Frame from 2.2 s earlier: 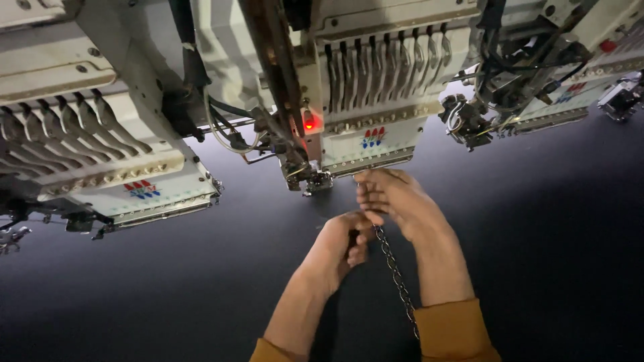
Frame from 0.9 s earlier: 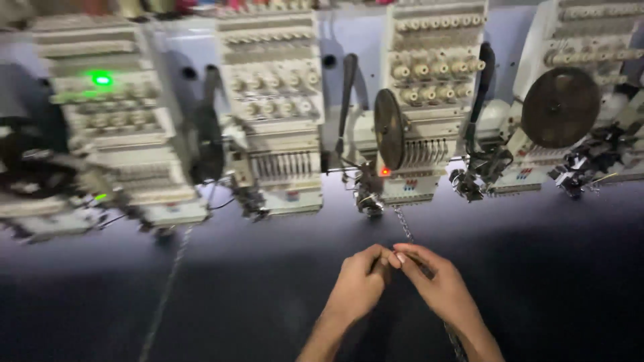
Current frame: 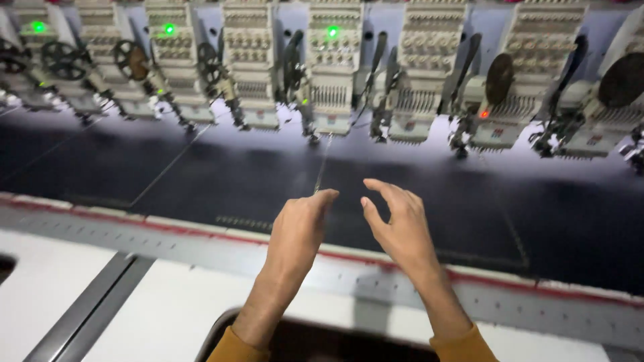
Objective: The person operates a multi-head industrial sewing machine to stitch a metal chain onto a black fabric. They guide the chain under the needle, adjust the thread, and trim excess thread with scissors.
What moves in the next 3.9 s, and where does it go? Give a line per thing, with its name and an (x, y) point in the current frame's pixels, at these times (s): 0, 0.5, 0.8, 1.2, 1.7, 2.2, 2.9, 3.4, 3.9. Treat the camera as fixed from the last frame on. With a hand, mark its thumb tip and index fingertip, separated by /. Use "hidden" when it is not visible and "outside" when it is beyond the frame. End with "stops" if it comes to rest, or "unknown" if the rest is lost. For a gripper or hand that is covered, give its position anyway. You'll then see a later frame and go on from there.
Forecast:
left hand: (325, 210)/(337, 201) outside outside unknown
right hand: (366, 199)/(366, 181) outside outside unknown

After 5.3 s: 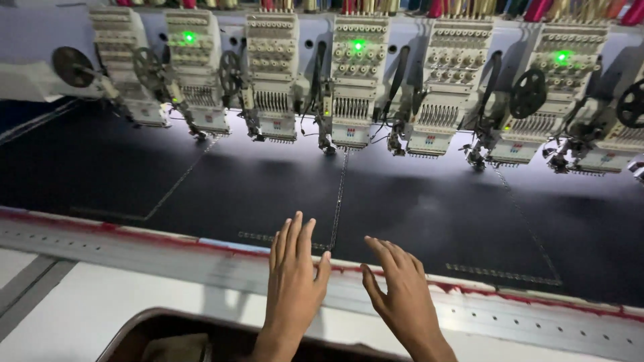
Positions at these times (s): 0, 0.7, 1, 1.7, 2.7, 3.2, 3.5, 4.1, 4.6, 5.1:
long loose pale thread: hidden hidden hidden hidden (614, 216) (620, 225) (608, 221) (618, 221) (610, 215) (601, 209)
left hand: (326, 255)/(312, 223) (355, 206)/(348, 192) (469, 202)/(461, 192) (605, 203)/(604, 203) (605, 202)/(609, 204) (620, 237)/(620, 240) (600, 209)/(598, 212) (604, 212)/(609, 214) stops
right hand: (365, 272)/(366, 241) (369, 197)/(373, 191) (484, 186)/(481, 185) (589, 194)/(590, 193) (641, 236)/(634, 235) (605, 201)/(598, 199) (613, 218)/(607, 219) (617, 197)/(610, 194) (594, 196)/(587, 192) (599, 197)/(593, 198)

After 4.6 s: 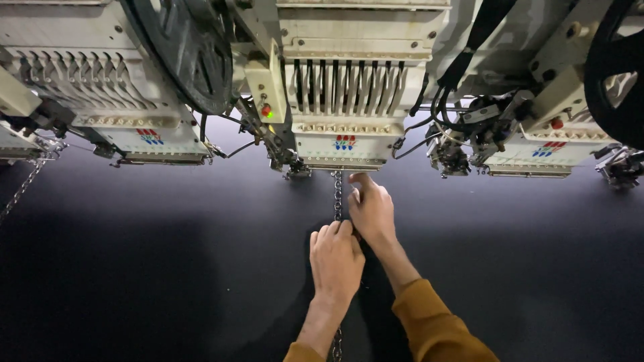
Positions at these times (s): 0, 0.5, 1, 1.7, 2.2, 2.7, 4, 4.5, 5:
long loose pale thread: (359, 240) (355, 225) (362, 235) (358, 225) (319, 248) (189, 288) outside outside outside
left hand: (346, 239)/(350, 241) (344, 240)/(349, 242) (348, 250)/(352, 259) (342, 239)/(345, 249) (301, 257)/(308, 268) (158, 305)/(157, 299) outside outside outside
right hand: (358, 192)/(351, 182) (363, 195)/(355, 196) (366, 187)/(365, 195) (369, 166)/(369, 167) (355, 256)/(356, 231) (204, 306)/(218, 257) outside outside outside

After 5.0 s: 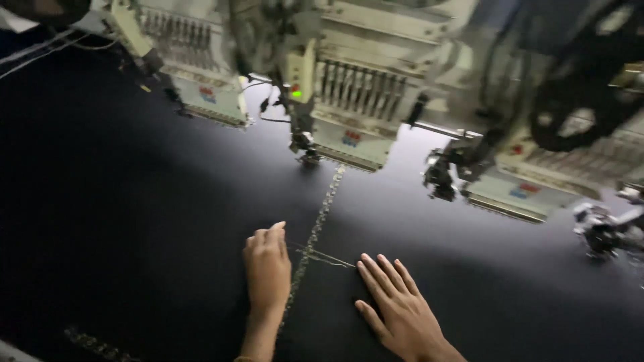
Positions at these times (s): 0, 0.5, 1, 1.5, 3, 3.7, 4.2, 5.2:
long loose pale thread: (322, 257) outside outside outside hidden hidden hidden outside
left hand: (281, 234)/(283, 222) outside outside outside outside outside outside outside
right hand: (359, 306)/(358, 264) outside outside outside outside outside outside outside

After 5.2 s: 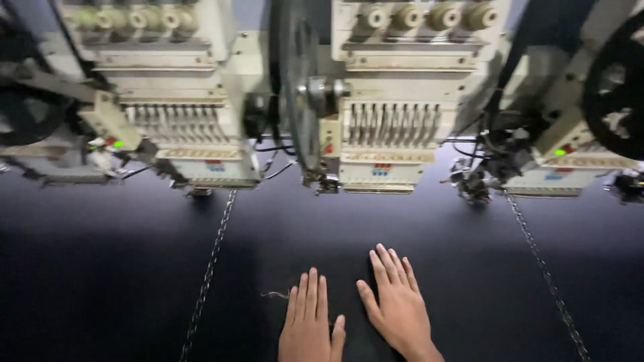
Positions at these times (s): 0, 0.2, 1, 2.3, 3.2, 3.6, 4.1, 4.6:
long loose pale thread: (280, 296) (228, 286) (317, 285) (475, 241) (465, 253) (468, 235) (454, 223) (447, 233)
left hand: (338, 314)/(317, 275) (295, 279)/(266, 249) (372, 317)/(358, 266) (516, 303)/(496, 253) (510, 309)/(493, 265) (515, 290)/(494, 249) (512, 268)/(486, 230) (496, 282)/(474, 241)
right hand: (359, 286)/(371, 252) (353, 288)/(366, 254) (394, 295)/(402, 257) (571, 266)/(558, 255) (513, 226)/(507, 235) (516, 197)/(508, 206) (529, 232)/(528, 239) (518, 254)/(513, 256)

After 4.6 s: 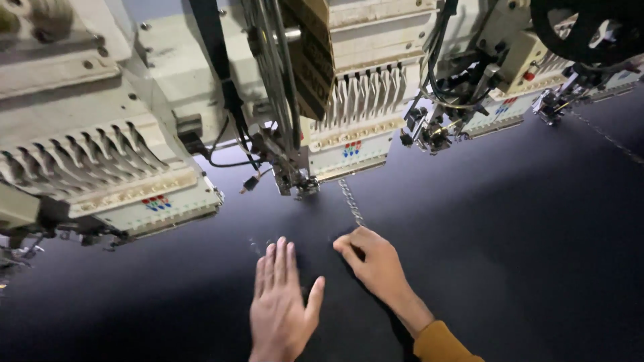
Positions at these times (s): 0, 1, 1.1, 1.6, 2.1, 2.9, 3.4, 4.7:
long loose pale thread: (261, 246) (349, 290) (341, 290) (306, 291) (297, 317) outside outside outside
left hand: (323, 281)/(292, 245) (389, 348)/(377, 290) (365, 338)/(347, 283) (306, 281)/(298, 251) (297, 310)/(296, 313) outside/(259, 361) outside outside
right hand: (338, 243)/(338, 245) (403, 252)/(394, 235) (401, 261)/(389, 241) (389, 271)/(376, 258) (347, 280)/(342, 281) (345, 349)/(344, 348) (345, 264)/(348, 265) outside

